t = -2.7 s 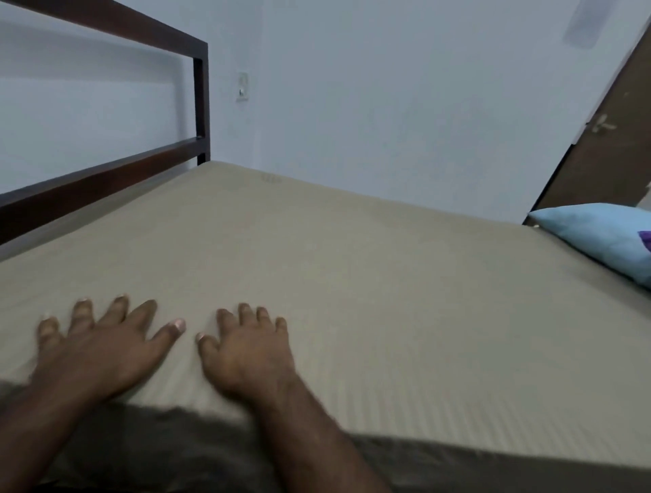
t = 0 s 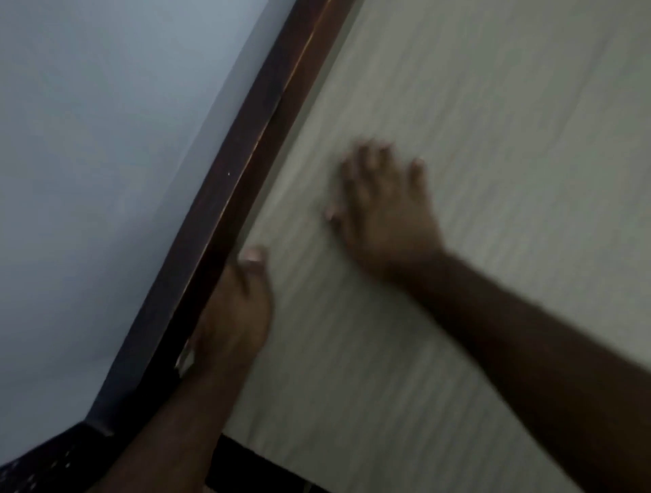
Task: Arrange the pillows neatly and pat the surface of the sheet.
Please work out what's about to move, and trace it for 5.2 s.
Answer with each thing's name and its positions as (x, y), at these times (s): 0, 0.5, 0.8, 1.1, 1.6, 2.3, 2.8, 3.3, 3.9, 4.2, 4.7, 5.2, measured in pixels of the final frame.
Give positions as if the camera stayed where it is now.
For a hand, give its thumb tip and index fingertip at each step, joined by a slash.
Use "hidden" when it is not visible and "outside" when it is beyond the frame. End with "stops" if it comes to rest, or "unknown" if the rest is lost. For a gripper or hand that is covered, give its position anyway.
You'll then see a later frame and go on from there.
left hand: (235, 278)/(215, 260) (330, 313)/(309, 263) (389, 423)/(386, 362) outside/(530, 447) outside/(594, 465) outside outside outside outside outside outside outside
right hand: (329, 217)/(348, 169) (487, 339)/(524, 294) (523, 484)/(546, 422) outside/(585, 478) outside outside outside outside outside outside outside outside

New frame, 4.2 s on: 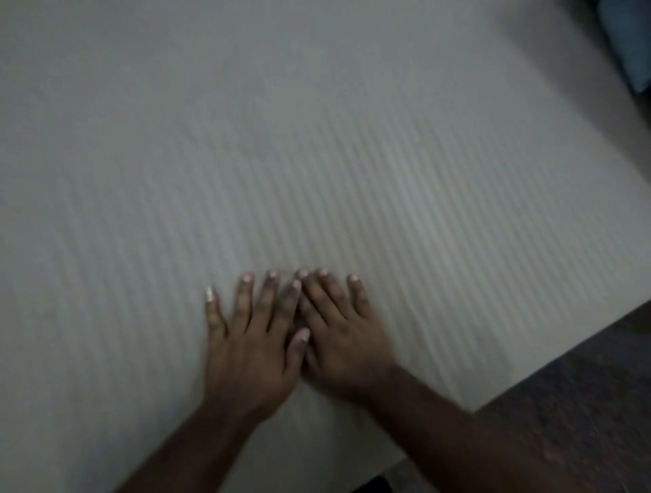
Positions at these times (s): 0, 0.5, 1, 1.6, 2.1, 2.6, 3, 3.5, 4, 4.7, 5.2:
purple dotted pillow: hidden outside outside outside outside outside outside outside outside (510, 159) (413, 219)
left hand: (297, 332)/(285, 285) (376, 358)/(349, 314) (466, 349)/(429, 307) (499, 275)/(471, 238) (469, 179)/(451, 146) (473, 124)/(453, 97) (488, 92)/(469, 60) (578, 134)/(537, 112) outside outside outside/(577, 233)
right hand: (298, 334)/(300, 286) (401, 372)/(400, 327) (492, 331)/(488, 290) (524, 251)/(521, 212) (480, 174)/(469, 144) (469, 117)/(459, 96) (532, 74)/(535, 52) (617, 126)/(605, 103) outside outside outside/(636, 169)

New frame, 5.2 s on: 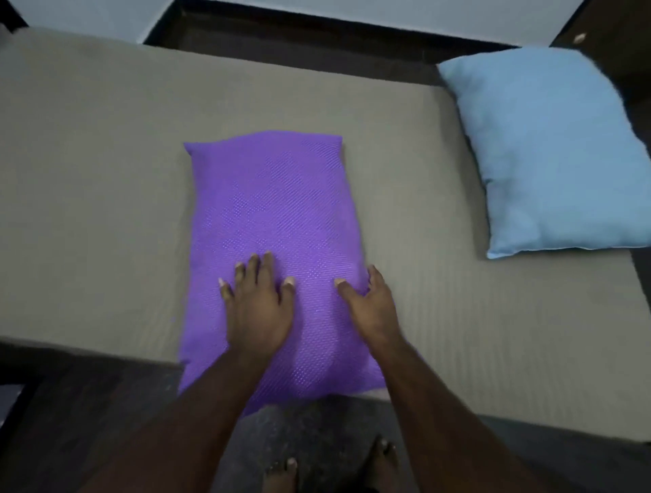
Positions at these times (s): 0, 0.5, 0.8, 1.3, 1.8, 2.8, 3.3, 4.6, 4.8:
purple dotted pillow: (277, 254) (267, 242) stops
light blue pillow: (549, 152) (549, 152) (628, 135) (483, 117) (362, 169) (362, 202) stops
left hand: (287, 277)/(264, 255) (526, 233)/(492, 226) (549, 190)/(527, 206) (451, 153)/(444, 137) (339, 214)/(285, 216) (471, 347)/(444, 322) (553, 356)/(521, 326) (574, 272)/(536, 271) (569, 276)/(534, 271)
right hand: (334, 278)/(357, 263) (610, 212)/(649, 203) (638, 179)/(641, 202) (482, 202)/(481, 187) (414, 250)/(421, 238) (600, 351)/(623, 335) (629, 329)/(645, 310) (568, 239)/(551, 219) (575, 246)/(549, 227)

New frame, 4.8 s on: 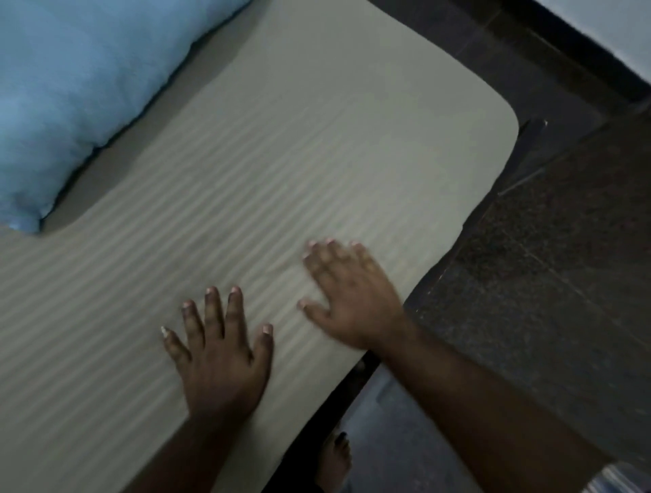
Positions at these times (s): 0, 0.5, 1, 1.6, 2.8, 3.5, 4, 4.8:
left hand: (263, 333)/(233, 297) (264, 323)/(234, 298) (261, 309)/(232, 297) (221, 203)/(190, 191) (392, 177)/(352, 173) (451, 181)/(398, 189) (440, 137)/(399, 156) (394, 67)/(362, 92)
right hand: (304, 299)/(310, 256) (296, 291)/(295, 247) (236, 270)/(223, 235) (222, 204)/(207, 174) (442, 135)/(427, 107) (469, 123)/(444, 96) (427, 53)/(405, 29) (388, 64)/(356, 74)

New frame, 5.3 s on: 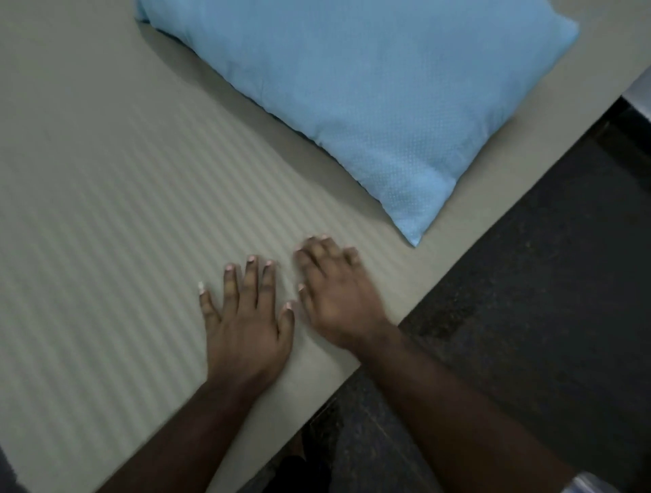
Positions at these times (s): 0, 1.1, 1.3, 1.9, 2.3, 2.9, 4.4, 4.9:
purple dotted pillow: hidden outside outside outside outside outside (106, 138) (5, 293)
light blue pillow: (371, 71) (343, 43) (304, 57) outside outside hidden hidden hidden
left hand: (285, 305)/(265, 268) (401, 76)/(378, 121) (303, 111)/(281, 117) outside outside (199, 44)/(174, 24) (35, 247)/outside outside
right hand: (303, 283)/(306, 249) (469, 15)/(464, 12) (397, 85)/(384, 61) (23, 76)/(29, 47) (27, 104)/(55, 77) (361, 57)/outside (286, 160)/(274, 98) (155, 425)/(203, 322)

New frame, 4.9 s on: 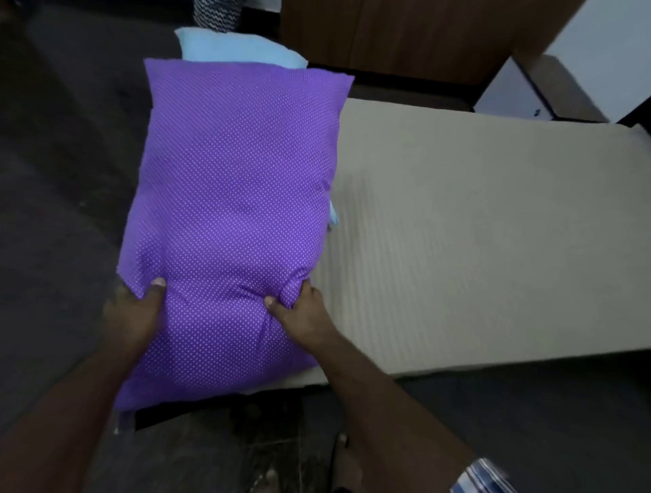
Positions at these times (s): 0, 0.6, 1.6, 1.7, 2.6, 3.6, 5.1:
purple dotted pillow: (234, 219) (223, 216) (324, 331) (324, 331) hidden hidden hidden
left hand: (162, 276)/(137, 275) (264, 305)/(253, 265) (446, 318)/(431, 296) (415, 296)/(394, 278) (444, 230)/(436, 214) (479, 233)/(472, 218) (601, 278)/(584, 260)
right hand: (259, 300)/(287, 284) (267, 299)/(297, 276) (485, 310)/(496, 299) (499, 297)/(516, 294) (447, 235)/(450, 223) (482, 258)/(486, 247) (632, 280)/(642, 278)

